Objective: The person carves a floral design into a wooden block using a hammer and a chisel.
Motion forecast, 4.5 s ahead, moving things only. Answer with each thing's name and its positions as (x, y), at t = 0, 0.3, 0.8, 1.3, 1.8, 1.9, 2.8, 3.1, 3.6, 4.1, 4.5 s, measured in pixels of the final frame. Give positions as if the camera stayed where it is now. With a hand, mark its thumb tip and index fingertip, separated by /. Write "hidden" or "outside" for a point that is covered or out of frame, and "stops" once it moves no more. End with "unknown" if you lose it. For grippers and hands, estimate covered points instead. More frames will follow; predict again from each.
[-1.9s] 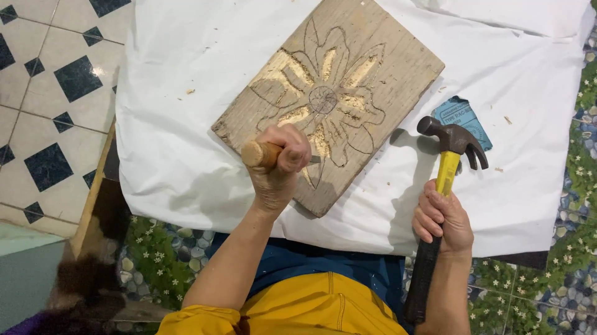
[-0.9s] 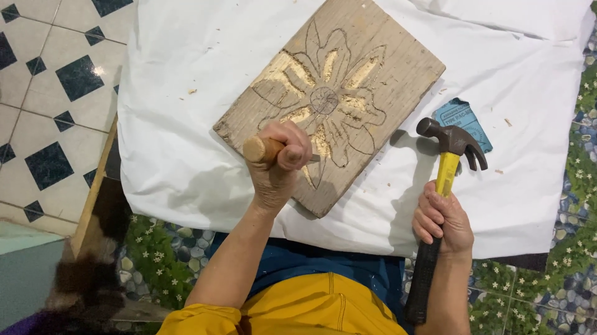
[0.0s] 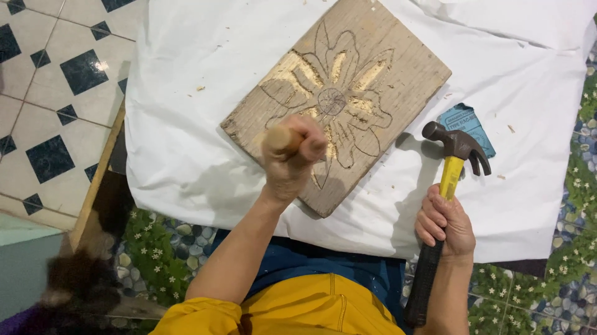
chisel with wooden handle: (293, 144) (353, 125) (354, 109) (347, 115) (345, 121) (343, 125) (328, 152) (324, 158) (322, 167) (319, 174) (315, 178)
left hand: (326, 135)/(319, 148) (394, 131)/(383, 133) (396, 117)/(390, 113) (384, 119)/(369, 124) (387, 127)/(372, 130) (381, 131)/(371, 122) (374, 156)/(345, 164) (370, 165)/(342, 168) (367, 178)/(338, 179) (363, 189)/(336, 185) (359, 193)/(332, 189)

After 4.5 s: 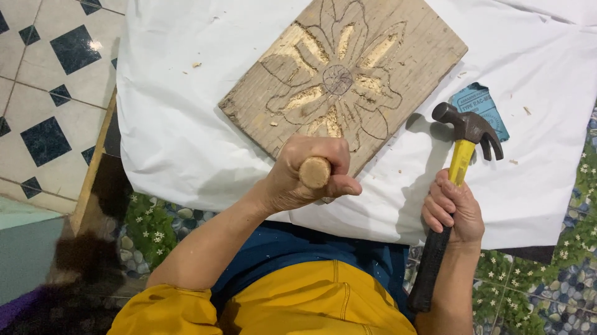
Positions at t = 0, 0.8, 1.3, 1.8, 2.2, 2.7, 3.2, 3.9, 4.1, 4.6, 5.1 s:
claw hammer with yellow and black handle: (457, 176) (457, 177) (456, 175) (456, 176) (454, 176) (445, 172) (452, 171) (445, 175) stops
chisel with wooden handle: (316, 171) (301, 182) (197, 152) (273, 150) (289, 172) (222, 155) (226, 118) (307, 77) (308, 85) (307, 92) (310, 97)
left hand: (364, 189)/(335, 183) (347, 209)/(317, 198) (216, 141)/(221, 157) (305, 152)/(295, 141) (320, 173)/(302, 157) (247, 145)/(244, 142) (245, 107)/(251, 116) (333, 57)/(330, 78) (335, 64)/(330, 89) (331, 69)/(324, 95) (340, 78)/(330, 102)
right hand: (446, 180)/(445, 182) (445, 181)/(444, 183) (446, 180)/(445, 183) (445, 179)/(444, 182) (443, 178)/(440, 181) (433, 172)/(434, 177) (441, 173)/(441, 181) (435, 173)/(435, 183) stops

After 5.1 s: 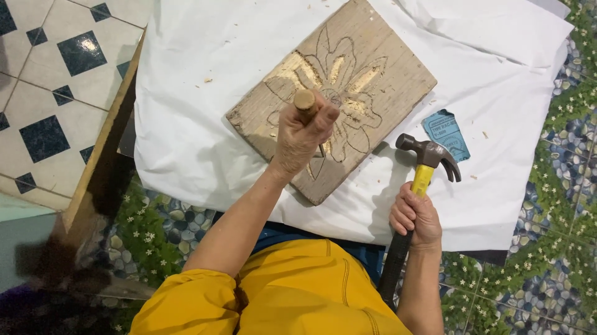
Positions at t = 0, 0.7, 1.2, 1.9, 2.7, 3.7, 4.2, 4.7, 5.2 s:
claw hammer with yellow and black handle: (419, 192) (418, 189) (412, 194) (414, 193) (414, 194) (462, 161) (477, 169) (412, 153) (456, 176)
chisel with wooden handle: (310, 117) (326, 128) (324, 124) (323, 129) (314, 130) (328, 132) (331, 134) (335, 135) (323, 128)
left hand: (335, 104)/(326, 123) (366, 125)/(345, 134) (364, 117)/(344, 132) (363, 124)/(341, 136) (352, 117)/(325, 139) (356, 126)/(344, 144) (361, 127)/(344, 143) (362, 129)/(347, 142) (351, 121)/(335, 142)
right hand: (409, 190)/(410, 198) (406, 183)/(406, 186) (393, 189)/(393, 190) (396, 187)/(397, 189) (395, 187)/(395, 189) (434, 159)/(435, 141) (433, 172)/(446, 171) (397, 174)/(397, 169) (422, 187)/(427, 175)

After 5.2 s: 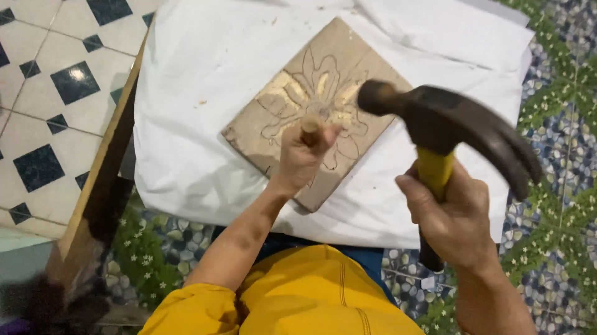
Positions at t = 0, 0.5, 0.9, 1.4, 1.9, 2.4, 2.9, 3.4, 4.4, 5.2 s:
claw hammer with yellow and black handle: (434, 174) (434, 186) (429, 189) (425, 185) (423, 192) (396, 177) (401, 181) (423, 204) (415, 207) (413, 181)
chisel with wooden handle: (310, 140) (305, 141) (307, 144) (311, 150) (317, 150) (321, 151) (312, 150) (297, 140) (303, 139) (321, 146)
left hand: (336, 131)/(323, 152) (340, 128)/(316, 152) (341, 132)/(321, 153) (345, 139)/(331, 153) (344, 142)/(332, 157) (346, 147)/(329, 164) (348, 141)/(320, 161) (323, 121)/(312, 148) (331, 122)/(321, 144) (348, 140)/(336, 157)
right hand: (405, 186)/(408, 176) (409, 186)/(407, 193) (405, 188)/(404, 194) (401, 186)/(400, 192) (394, 206)/(401, 186) (383, 199)/(382, 188) (383, 189)/(382, 191) (405, 199)/(403, 207) (397, 200)/(397, 209) (390, 198)/(390, 182)

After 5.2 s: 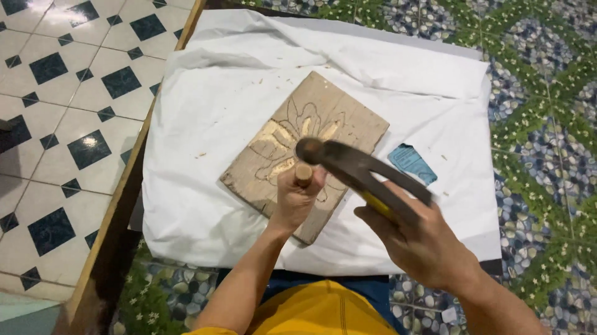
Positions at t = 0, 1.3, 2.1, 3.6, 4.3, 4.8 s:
claw hammer with yellow and black handle: (378, 200) (405, 224) (406, 207) (406, 214) (398, 212) (407, 200)
chisel with wooden handle: (302, 181) (290, 176) (299, 182) (285, 175) (293, 178) (304, 180)
left hand: (325, 172)/(317, 189) (311, 158)/(300, 181) (324, 176)/(318, 186) (309, 160)/(302, 181) (320, 165)/(312, 184) (328, 173)/(317, 190)
right hand: (362, 217)/(359, 204) (388, 221)/(388, 229) (382, 219)/(383, 215) (387, 216)/(385, 223) (380, 217)/(379, 226) (377, 220)/(383, 214)

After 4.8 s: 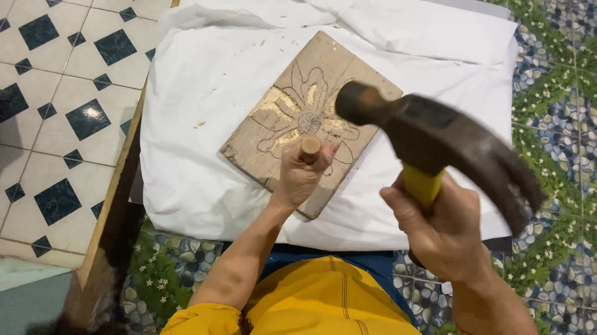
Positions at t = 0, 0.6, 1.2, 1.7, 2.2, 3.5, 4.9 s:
claw hammer with yellow and black handle: (422, 181) (385, 182) (402, 178) (407, 177) (411, 188) (416, 203) (385, 179)
chisel with wooden handle: (309, 155) (310, 157) (315, 155) (317, 153) (313, 155) (295, 162) (311, 159)
left hand: (335, 148)/(323, 167) (337, 147)/(326, 167) (340, 149)/(328, 166) (342, 149)/(331, 161) (338, 154)/(334, 155) (326, 147)/(309, 171) (334, 155)/(331, 166)
right hand: (388, 201)/(394, 195) (367, 200)/(371, 186) (381, 201)/(385, 198) (386, 196)/(390, 197) (388, 205)/(390, 201) (395, 203)/(394, 212) (369, 194)/(359, 161)

